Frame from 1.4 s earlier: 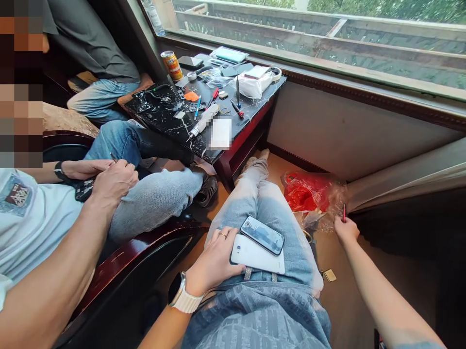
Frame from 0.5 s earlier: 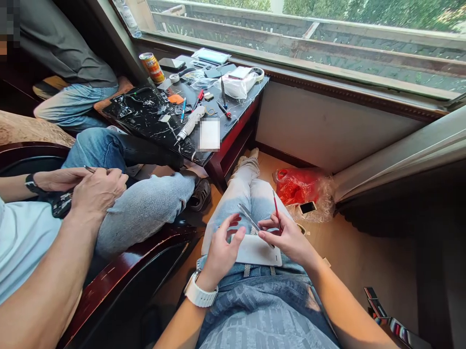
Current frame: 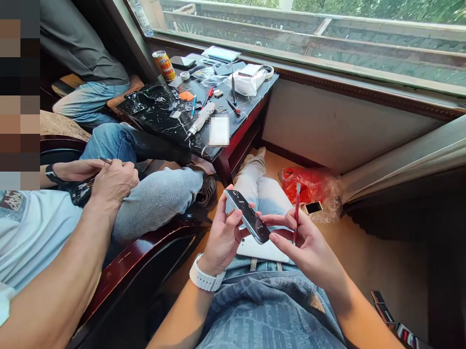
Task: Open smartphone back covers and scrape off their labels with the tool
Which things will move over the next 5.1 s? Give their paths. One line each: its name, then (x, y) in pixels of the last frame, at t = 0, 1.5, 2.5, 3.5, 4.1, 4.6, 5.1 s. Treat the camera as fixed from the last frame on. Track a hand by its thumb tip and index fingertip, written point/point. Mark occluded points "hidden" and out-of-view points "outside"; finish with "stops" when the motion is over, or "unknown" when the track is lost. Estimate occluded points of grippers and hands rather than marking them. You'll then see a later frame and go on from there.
red pry tool: (296, 211) (292, 216) (264, 239) (254, 240) (301, 229) (300, 203) (288, 201)
Samsung smartphone body: (247, 215) (252, 239) (253, 241) (253, 229) (226, 228) (228, 234) (237, 238)
dark blue phone back cover: hidden (250, 249) (253, 242) (254, 227) (259, 243) (266, 232) (259, 241)
Samsung battery: hidden hidden hidden hidden (227, 233) (228, 241) (239, 246)
left hand: (242, 208)/(230, 189) (237, 233)/(262, 227) (253, 230)/(261, 245) (255, 228)/(260, 242) (210, 206)/(238, 206) (209, 209)/(241, 208) (216, 213)/(235, 215)
right hand: (269, 231)/(290, 232) (264, 229)/(268, 221) (267, 227)/(256, 234) (260, 229)/(260, 233) (290, 227)/(279, 230) (279, 212)/(276, 209) (265, 216)/(262, 211)

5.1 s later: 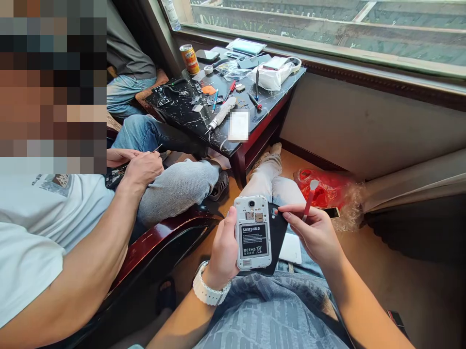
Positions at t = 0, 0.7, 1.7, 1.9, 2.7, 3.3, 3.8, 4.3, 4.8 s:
red pry tool: (309, 202) (304, 210) (279, 261) (273, 264) (284, 256) (370, 230) (379, 247) (388, 266) (383, 271)
Samsung smartphone body: (253, 233) (266, 253) (254, 238) (253, 236) (258, 242) (268, 236) (271, 234) (279, 238) (272, 242)
dark blue phone back cover: (275, 238) (273, 299) (256, 274) (257, 275) (260, 278) hidden hidden hidden (276, 282)
Samsung battery: (254, 240) (270, 260) (258, 242) (257, 240) (266, 231) (350, 226) (359, 258) (369, 294) (369, 294)
left hand: (234, 205)/(252, 210) (257, 221)/(264, 239) (243, 209)/(253, 199) (242, 208)/(252, 199) (246, 214)/(256, 206) (255, 208)/(264, 198) (261, 207)/(272, 198) (268, 208)/(276, 198) (256, 212)/(271, 200)
right hand: (283, 214)/(279, 209) (277, 225)/(277, 219) (268, 256)/(261, 247) (267, 255)/(261, 247) (285, 239)/(270, 227) (352, 224)/(351, 230) unknown

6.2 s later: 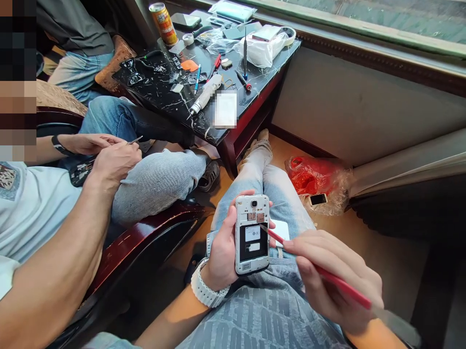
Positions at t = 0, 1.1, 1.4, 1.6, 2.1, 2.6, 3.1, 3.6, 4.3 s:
red pry tool: (324, 273) (325, 254) (256, 264) (251, 266) (247, 270) (310, 215) (300, 209) (288, 195) (277, 204)
Samsung smartphone body: (252, 234) (237, 219) (241, 228) (243, 227) (240, 228) (254, 235) (266, 228) (254, 222) (250, 201)
dark blue phone back cover: hidden (284, 226) (249, 222) (245, 225) (240, 227) (255, 237) (265, 231) (254, 222) (250, 201)
left hand: (235, 204)/(252, 193) (214, 194)/(222, 180) (219, 198)/(230, 184) (228, 200)/(229, 186) (234, 204)/(227, 187) (253, 227)/(249, 196) (268, 236)/(273, 203) (252, 194)/(255, 182) (247, 197)/(250, 196)
right hand: (300, 258)/(286, 252) (297, 235)/(295, 221) (258, 250)/(247, 237) (249, 255)/(241, 239) (249, 265)/(233, 247) (278, 215)/(273, 203) (276, 224)/(270, 215) (270, 197)/(271, 191) (266, 209)/(266, 221)

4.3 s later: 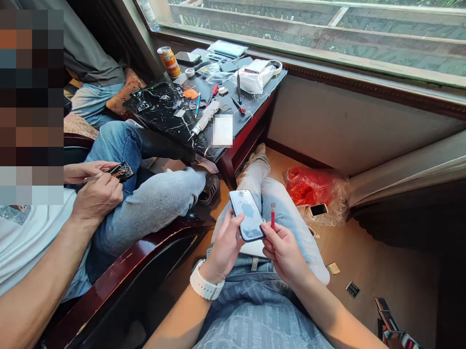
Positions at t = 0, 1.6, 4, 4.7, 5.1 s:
red pry tool: (273, 218) hidden (244, 258) (268, 268) (292, 276)
Samsung smartphone body: (247, 215) hidden (322, 209) stops
white Huawei smartphone body: (254, 248) (254, 248) (255, 233) (240, 224) (238, 220)
white phone back cover: (254, 248) (254, 248) (258, 231) (266, 232) (275, 228)
left hand: (244, 212)/(247, 211) (261, 258)/(263, 235) unknown

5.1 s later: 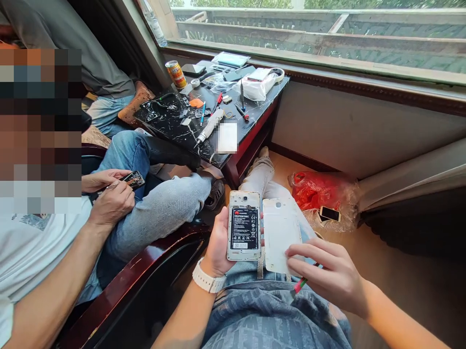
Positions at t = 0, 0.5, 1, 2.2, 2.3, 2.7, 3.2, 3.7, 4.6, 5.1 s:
red pry tool: (301, 284) (308, 288) (308, 264) (299, 254) (285, 257) (282, 263) (278, 265) (288, 264) (266, 262) (272, 271)
white Huawei smartphone body: (244, 226) (243, 229) (251, 230) (250, 224) (251, 225) (258, 228) (260, 237) (259, 235) (257, 239) (255, 240)
white phone back cover: (282, 235) (278, 229) (272, 236) (268, 224) (271, 227) (276, 227) hidden hidden hidden hidden
black Huawei battery: (245, 228) (244, 231) (251, 230) (251, 227) (252, 229) (258, 229) (260, 238) (259, 236) (258, 241) (258, 246)
left hand: (228, 206)/(254, 207) (228, 207)/(252, 207) (237, 208)/(257, 206) (233, 206)/(249, 200) (234, 207)/(251, 203) (244, 208)/(258, 206) (248, 216)/(264, 218) (248, 211)/(259, 218) (248, 218)/(257, 231) (250, 220)/(261, 233)
right hand: (298, 256)/(292, 267) (299, 259)/(288, 261) (287, 254)/(276, 249) (275, 245)/(271, 242) (275, 247)/(271, 243) (277, 251)/(274, 245) (276, 244)/(270, 231) (277, 256)/(275, 249) (278, 256)/(260, 223) (273, 261)/(260, 233)

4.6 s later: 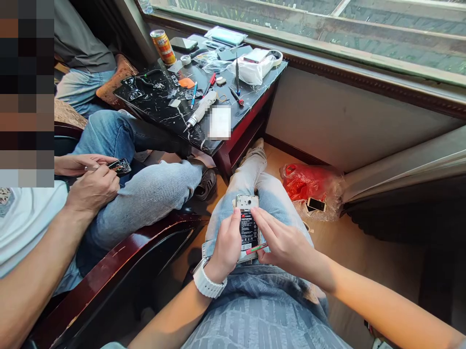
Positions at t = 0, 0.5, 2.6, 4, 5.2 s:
red pry tool: (256, 249) (260, 258) (358, 236) (275, 236) (273, 238)
white Huawei smartphone body: (247, 228) (245, 229) (257, 229) (243, 233) (241, 229)
white phone back cover: hidden hidden (279, 245) (265, 241) (262, 239)
black Huawei battery: (248, 230) (247, 235) (325, 245) stops
left hand: (239, 207)/(247, 220) (241, 209)/(251, 222) (240, 207)/(256, 202) (225, 208)/(245, 208) (223, 206)/(244, 206)
right hand: (267, 244)/(250, 212) (262, 249)/(250, 222) (347, 218)/(343, 225) (264, 242)/(260, 249) (265, 248)/(256, 238)

